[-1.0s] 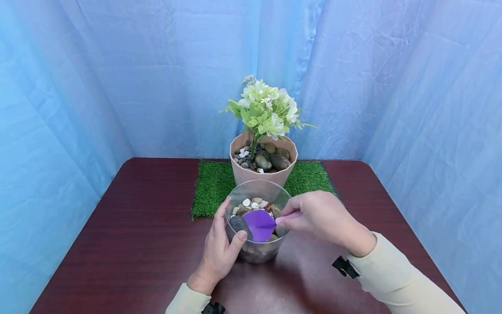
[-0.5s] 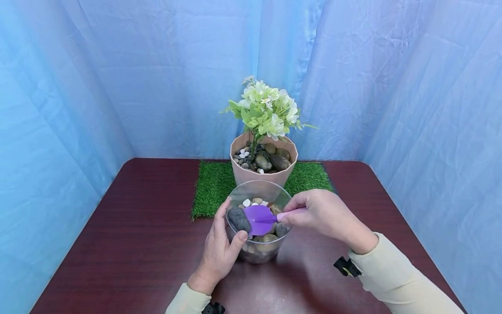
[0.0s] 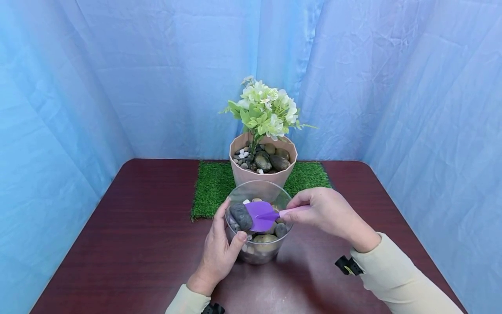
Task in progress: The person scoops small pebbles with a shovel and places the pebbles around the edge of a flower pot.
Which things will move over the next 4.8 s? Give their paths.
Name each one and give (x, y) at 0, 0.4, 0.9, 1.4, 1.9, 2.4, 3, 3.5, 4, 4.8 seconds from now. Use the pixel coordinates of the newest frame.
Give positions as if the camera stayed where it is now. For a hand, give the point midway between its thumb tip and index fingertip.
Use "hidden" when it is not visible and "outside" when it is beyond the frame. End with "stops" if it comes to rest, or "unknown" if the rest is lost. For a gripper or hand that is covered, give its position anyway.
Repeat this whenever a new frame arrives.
purple toy shovel: (265, 216) (272, 206) (284, 188) (296, 174) (302, 167) (305, 163) stops
dark gray oval stone: (241, 216) (250, 203) (265, 183) (278, 166) (285, 159) (289, 156) stops
right hand: (287, 213) (296, 206) (308, 192) (317, 179) (322, 173) (325, 170) (325, 168) stops

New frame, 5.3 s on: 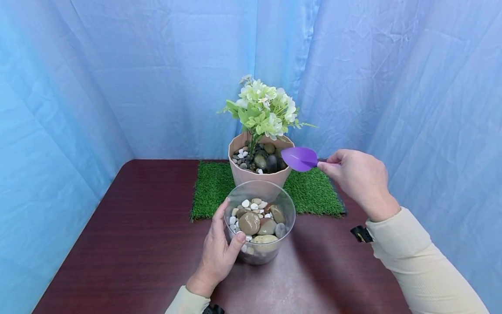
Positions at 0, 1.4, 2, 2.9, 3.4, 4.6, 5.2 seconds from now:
purple toy shovel: (304, 160) (299, 160) (289, 166) (276, 189) (273, 200) (270, 209) (266, 211)
right hand: (323, 167) (319, 167) (314, 173) (302, 192) (296, 200) (292, 206) (287, 208)

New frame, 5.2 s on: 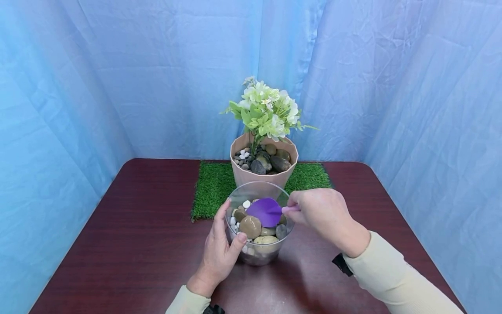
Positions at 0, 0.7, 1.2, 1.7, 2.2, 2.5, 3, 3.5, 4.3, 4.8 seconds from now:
purple toy shovel: (267, 212) (259, 222) (258, 219) (258, 222) (259, 218) (259, 217) (259, 217) (262, 214) (276, 198) (286, 185)
olive-brown oval stone: (240, 215) (236, 223) (235, 222) (236, 224) (233, 218) (233, 218) (234, 217) (237, 214) (252, 195) (263, 179)
right hand: (289, 209) (280, 218) (278, 217) (277, 220) (279, 216) (280, 215) (283, 216) (287, 214) (303, 202) (312, 192)

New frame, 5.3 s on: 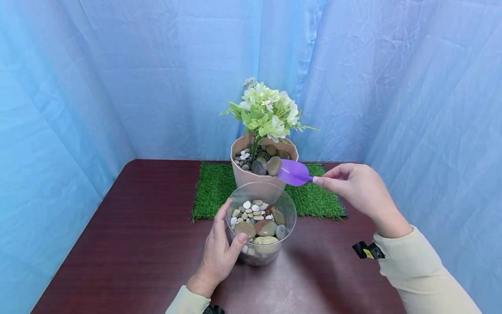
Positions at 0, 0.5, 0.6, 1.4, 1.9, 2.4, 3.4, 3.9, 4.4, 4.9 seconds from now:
purple toy shovel: (296, 174) (304, 168) (305, 167) (306, 166) (303, 167) (292, 177) (272, 211) (271, 215) stops
olive-brown oval stone: (274, 166) (284, 160) (285, 160) hidden hidden hidden hidden hidden hidden hidden
right hand: (320, 182) (327, 176) (328, 175) (329, 174) (326, 175) (317, 186) (295, 212) (294, 214) stops

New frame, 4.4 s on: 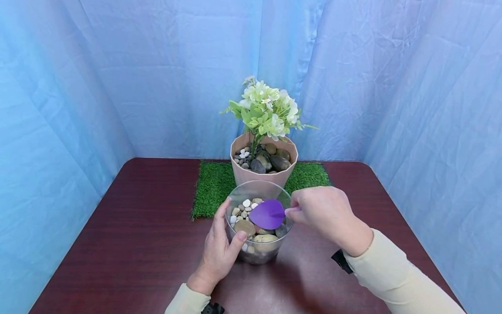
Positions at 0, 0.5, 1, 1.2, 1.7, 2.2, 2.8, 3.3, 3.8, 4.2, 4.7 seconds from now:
purple toy shovel: (271, 215) (269, 216) (267, 220) (267, 221) (266, 221) (264, 222) (263, 224) (257, 221) (258, 223) (260, 225) (261, 226)
right hand: (294, 212) (291, 214) (290, 216) (289, 217) (287, 219) (286, 219) (283, 220) (280, 218) stops

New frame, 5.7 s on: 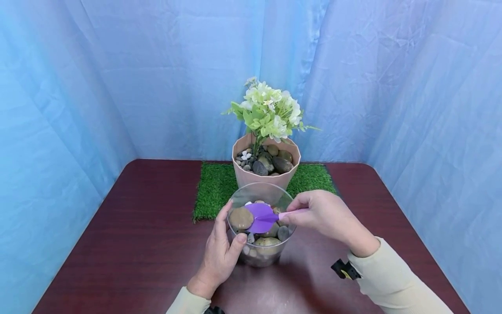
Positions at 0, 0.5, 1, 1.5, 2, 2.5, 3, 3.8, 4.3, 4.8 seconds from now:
purple toy shovel: (264, 218) (273, 206) (285, 190) (293, 180) (302, 172) (305, 169) stops
round flat tan stone: (242, 219) (251, 204) (264, 185) (273, 174) (284, 165) (288, 163) (289, 162) (289, 162) (278, 167) hidden
right hand: (286, 216) (298, 208) (310, 195) (317, 187) (323, 180) (325, 176) stops

